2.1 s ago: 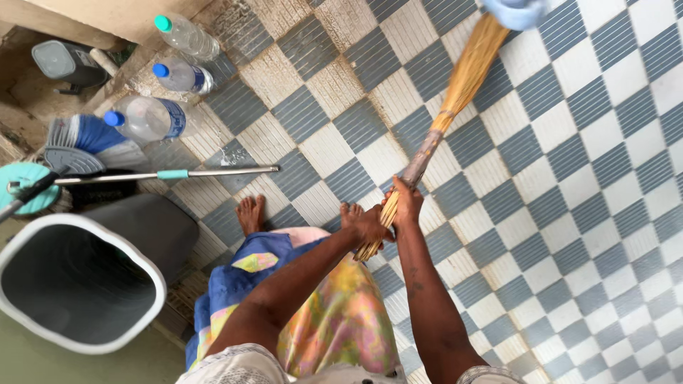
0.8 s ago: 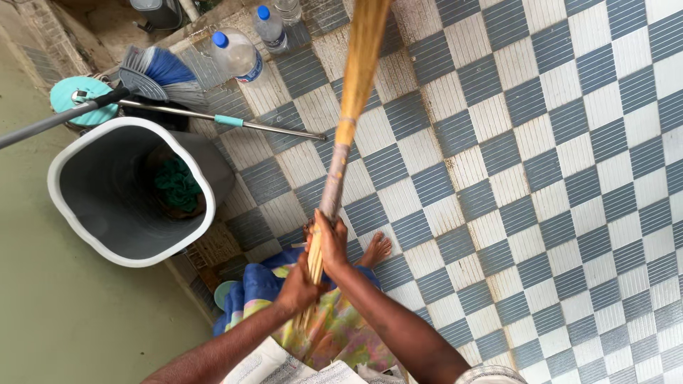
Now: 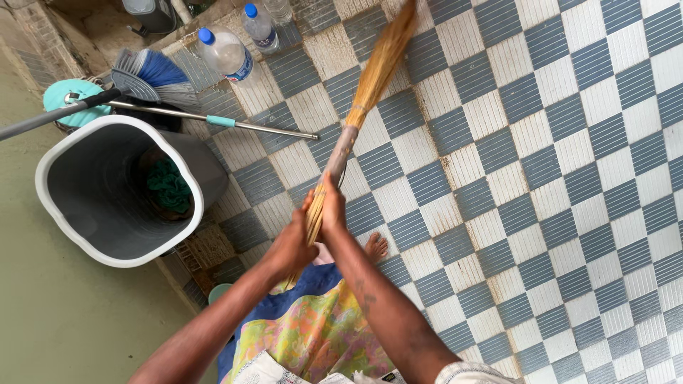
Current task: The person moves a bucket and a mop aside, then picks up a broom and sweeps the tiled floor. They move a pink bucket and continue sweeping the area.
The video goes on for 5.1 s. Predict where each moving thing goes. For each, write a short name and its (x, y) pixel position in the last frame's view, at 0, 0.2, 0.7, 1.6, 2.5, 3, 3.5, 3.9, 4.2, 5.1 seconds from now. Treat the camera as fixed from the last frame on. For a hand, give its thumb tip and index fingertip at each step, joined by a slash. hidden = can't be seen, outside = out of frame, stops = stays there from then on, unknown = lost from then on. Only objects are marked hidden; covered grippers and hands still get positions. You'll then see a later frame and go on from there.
straw broom: (353, 123) (339, 109) (357, 101) (362, 156) (448, 139) (531, 162) (497, 203) (435, 234) (499, 235) (517, 181)
left hand: (314, 241)/(303, 213) (306, 245)/(291, 216) (326, 219)/(311, 188) (359, 285)/(341, 265) (426, 259)/(409, 239) (485, 260)/(470, 234) (506, 353)/(486, 327) (497, 364)/(480, 352) (506, 364)/(490, 338) (512, 296)/(496, 278)
right hand: (329, 173)/(317, 184) (315, 171)/(306, 184) (339, 150)/(325, 164) (348, 219)/(346, 229) (422, 193)/(412, 204) (497, 200)/(481, 210) (491, 282)/(480, 283) (454, 305)/(452, 307) (493, 298)/(486, 304) (501, 233)/(492, 237)

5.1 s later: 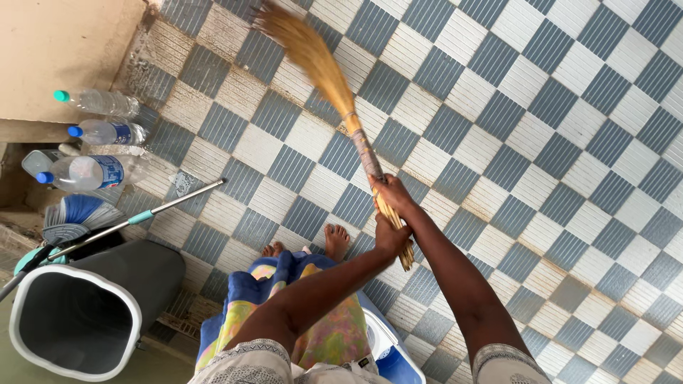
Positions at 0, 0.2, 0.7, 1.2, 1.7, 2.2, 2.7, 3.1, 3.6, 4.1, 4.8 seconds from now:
straw broom: (352, 123) (370, 96) (397, 98) (417, 117) (385, 43) (350, 21) outside outside outside outside outside
left hand: (412, 228)/(392, 218) (413, 199)/(396, 188) (424, 233)/(405, 216) (443, 227)/(425, 212) (411, 177)/(390, 163) (383, 128)/(365, 120) (375, 105)/(350, 86) (382, 64)/(360, 63) (417, 6)/(396, 7) outside outside
right hand: (369, 177)/(374, 183) (380, 146)/(382, 155) (399, 169)/(406, 160) (420, 169)/(420, 171) (386, 108)/(387, 113) (357, 74)/(358, 83) (347, 25)/(352, 34) (336, 22)/(338, 27) outside outside outside

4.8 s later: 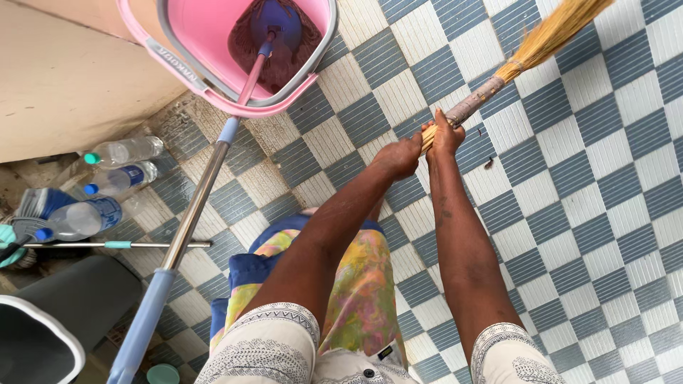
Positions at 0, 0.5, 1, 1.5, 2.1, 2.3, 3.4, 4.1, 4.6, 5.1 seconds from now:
straw broom: (507, 73) (500, 60) (481, 60) (468, 61) (479, 51) stops
pink mop bucket with grey rim: (248, 45) (248, 45) (248, 45) (248, 45) (248, 45) (248, 45) (271, 33) (277, 37) (273, 62) (249, 121)
left hand: (412, 157)/(415, 139) (406, 116)/(411, 101) (385, 113)/(392, 92) (367, 112)/(372, 90) (344, 76)/(340, 40) (309, 50)/(290, 22) (159, 61)/(187, 60) (186, 62)/(209, 60) (190, 85)/(209, 94) (161, 150)/(185, 157)
right hand: (439, 109)/(444, 118) (431, 86)/(433, 93) (414, 87)/(410, 91) (401, 93)/(399, 97) (374, 16)/(377, 17) outside/(361, 1) outside (334, 8)/outside (336, 56)/(335, 46) (313, 117)/(313, 109)

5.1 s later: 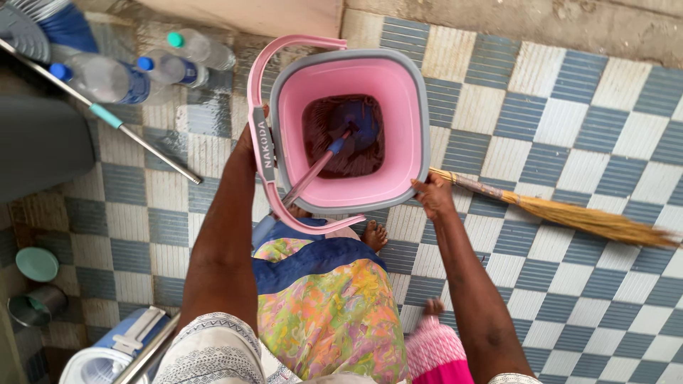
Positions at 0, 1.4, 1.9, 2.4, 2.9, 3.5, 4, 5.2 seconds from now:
straw broom: (542, 207) (542, 207) (542, 207) (542, 207) (542, 207) (542, 207) (542, 207) (521, 215)
pink mop bucket with grey rim: (349, 131) (226, 134) (216, 134) (208, 131) stops
left hand: (268, 105)/(276, 121) (122, 105)/(139, 132) (115, 106)/(131, 133) (53, 78)/(78, 99) (250, 88)/(207, 55) (407, 178)/(400, 149) (420, 191)/(426, 168) (441, 218)/(448, 198)
right hand: (412, 180)/(415, 172) (287, 192)/(297, 184) (272, 192)/(283, 181) (294, 189)/(309, 173) (358, 159)/(370, 152) (424, 196)/(423, 197) (442, 191)/(436, 191) (464, 200)/(458, 201)

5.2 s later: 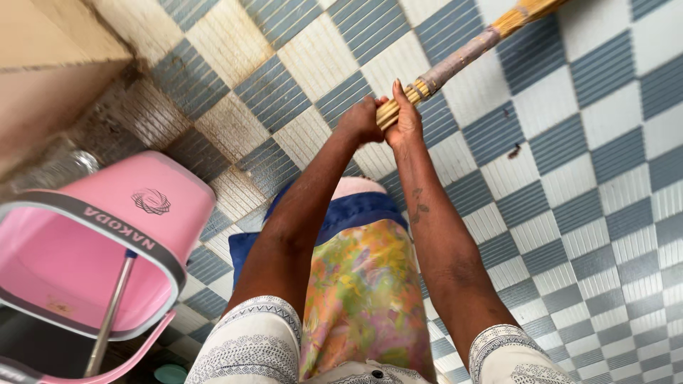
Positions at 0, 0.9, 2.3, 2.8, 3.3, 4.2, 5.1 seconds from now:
straw broom: (502, 28) (622, 152) outside outside outside outside outside
left hand: (381, 137)/(374, 105) (451, 319)/(444, 267) outside outside outside outside outside
right hand: (398, 87)/(395, 93) (476, 248)/(469, 242) outside outside outside outside outside

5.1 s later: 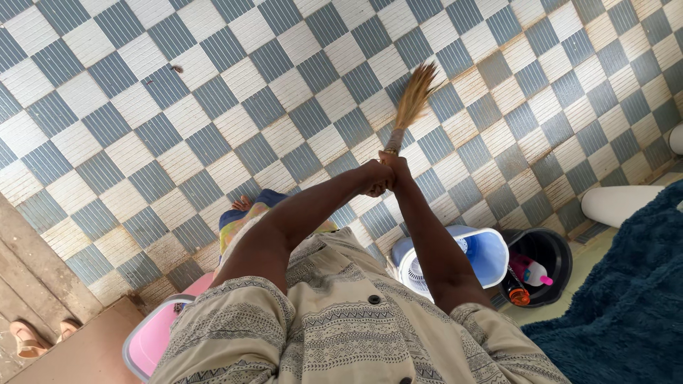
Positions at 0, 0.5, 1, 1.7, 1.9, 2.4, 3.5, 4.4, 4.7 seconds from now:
straw broom: (401, 124) (342, 105) (347, 62) (338, 30) (308, 6) outside outside outside outside
left hand: (391, 184)/(387, 179) (373, 167)/(367, 165) (368, 149)/(361, 141) (348, 82)/(350, 77) (338, 66)/(336, 65) (342, 59)/(337, 59) (328, 34)/(322, 35) outside outside
right hand: (379, 149)/(377, 161) (342, 143)/(347, 152) (348, 119)/(347, 131) (326, 81)/(332, 81) (312, 58)/(319, 59) (308, 33)/(311, 31) (284, 10)/(289, 5) outside outside

